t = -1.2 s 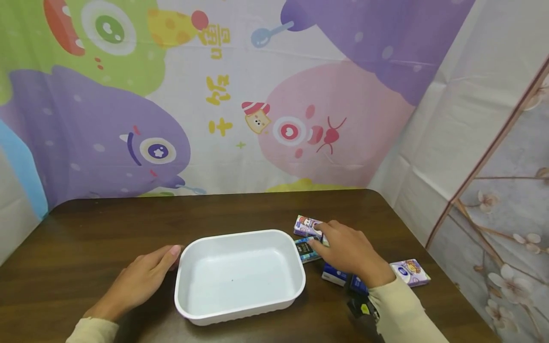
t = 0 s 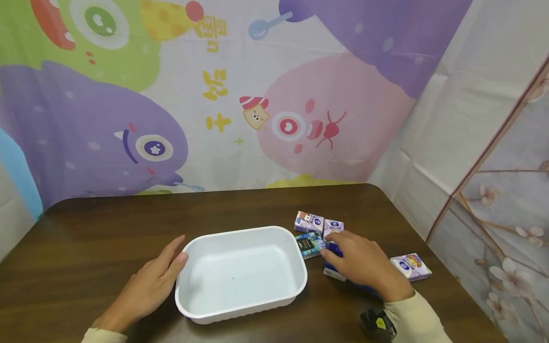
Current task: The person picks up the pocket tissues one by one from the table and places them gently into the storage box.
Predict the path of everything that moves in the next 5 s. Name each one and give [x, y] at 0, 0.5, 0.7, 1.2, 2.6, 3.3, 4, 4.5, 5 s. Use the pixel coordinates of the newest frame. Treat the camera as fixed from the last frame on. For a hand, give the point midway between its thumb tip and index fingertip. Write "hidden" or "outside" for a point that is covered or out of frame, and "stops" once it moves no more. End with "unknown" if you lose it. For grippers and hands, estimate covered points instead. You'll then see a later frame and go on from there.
right hand: [318, 242] [327, 241] [329, 243] [335, 245] [338, 254] [336, 257] [344, 265] [353, 269] [354, 268]

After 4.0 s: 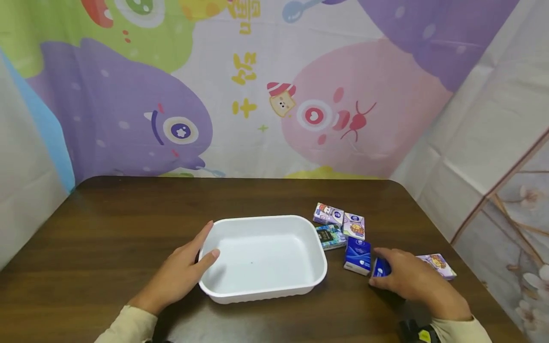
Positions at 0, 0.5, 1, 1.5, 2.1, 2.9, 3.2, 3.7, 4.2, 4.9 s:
dark blue pocket tissue pack: [386, 272] [389, 274] [389, 275] [390, 275] [388, 274] [393, 276] [395, 274] [389, 266] [385, 258] [370, 256]
right hand: [363, 260] [373, 265] [374, 264] [376, 265] [374, 265] [379, 264] [380, 261] [376, 253] [372, 246] [362, 244]

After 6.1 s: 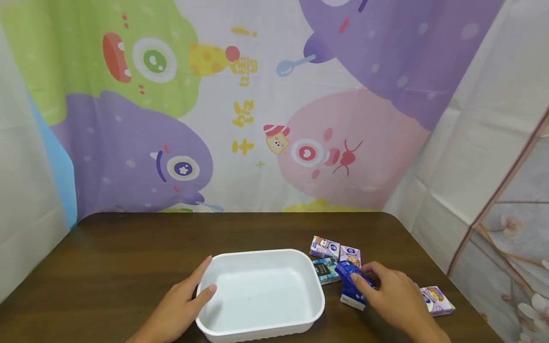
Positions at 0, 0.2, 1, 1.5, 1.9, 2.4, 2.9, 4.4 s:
dark blue pocket tissue pack: [353, 276] [352, 274] [350, 271] [347, 266] [341, 267] [335, 266] [327, 263] [311, 261]
right hand: [348, 266] [347, 265] [347, 264] [344, 260] [340, 260] [334, 259] [329, 257] [313, 255]

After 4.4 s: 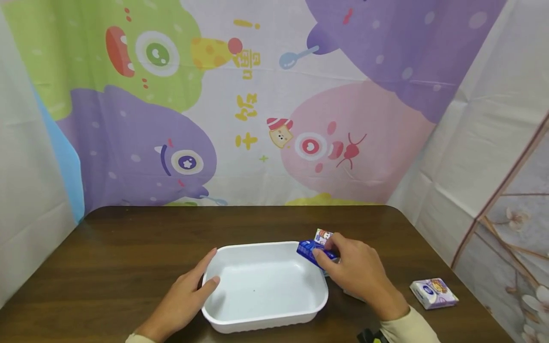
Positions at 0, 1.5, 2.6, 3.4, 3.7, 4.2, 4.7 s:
dark blue pocket tissue pack: [315, 253] [304, 261] [290, 268] [282, 277] [277, 282] [273, 288] [271, 291]
right hand: [316, 248] [306, 257] [292, 262] [283, 271] [278, 277] [274, 282] [271, 286]

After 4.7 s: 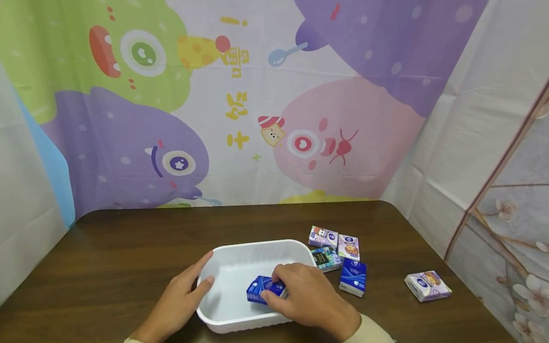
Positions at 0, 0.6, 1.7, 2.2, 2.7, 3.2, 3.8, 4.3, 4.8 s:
dark blue pocket tissue pack: [266, 291] [265, 293] [259, 296] [257, 298] [255, 300] [258, 302] stops
right hand: [266, 285] [264, 287] [259, 289] [256, 291] [256, 292] [257, 287] [283, 271] [313, 259] [337, 257]

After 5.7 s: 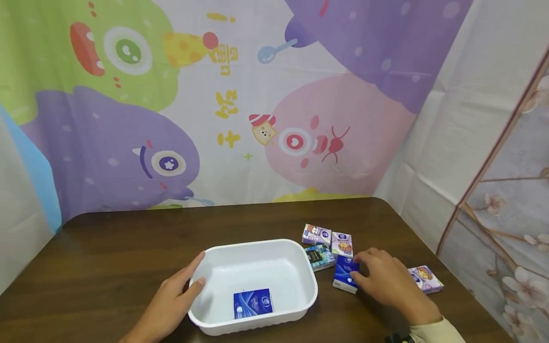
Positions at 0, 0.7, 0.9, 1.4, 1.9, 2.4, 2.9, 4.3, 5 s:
right hand: [346, 264] [343, 269] [342, 271] [340, 272] [340, 271] [342, 271] [336, 268] [334, 265] [331, 261]

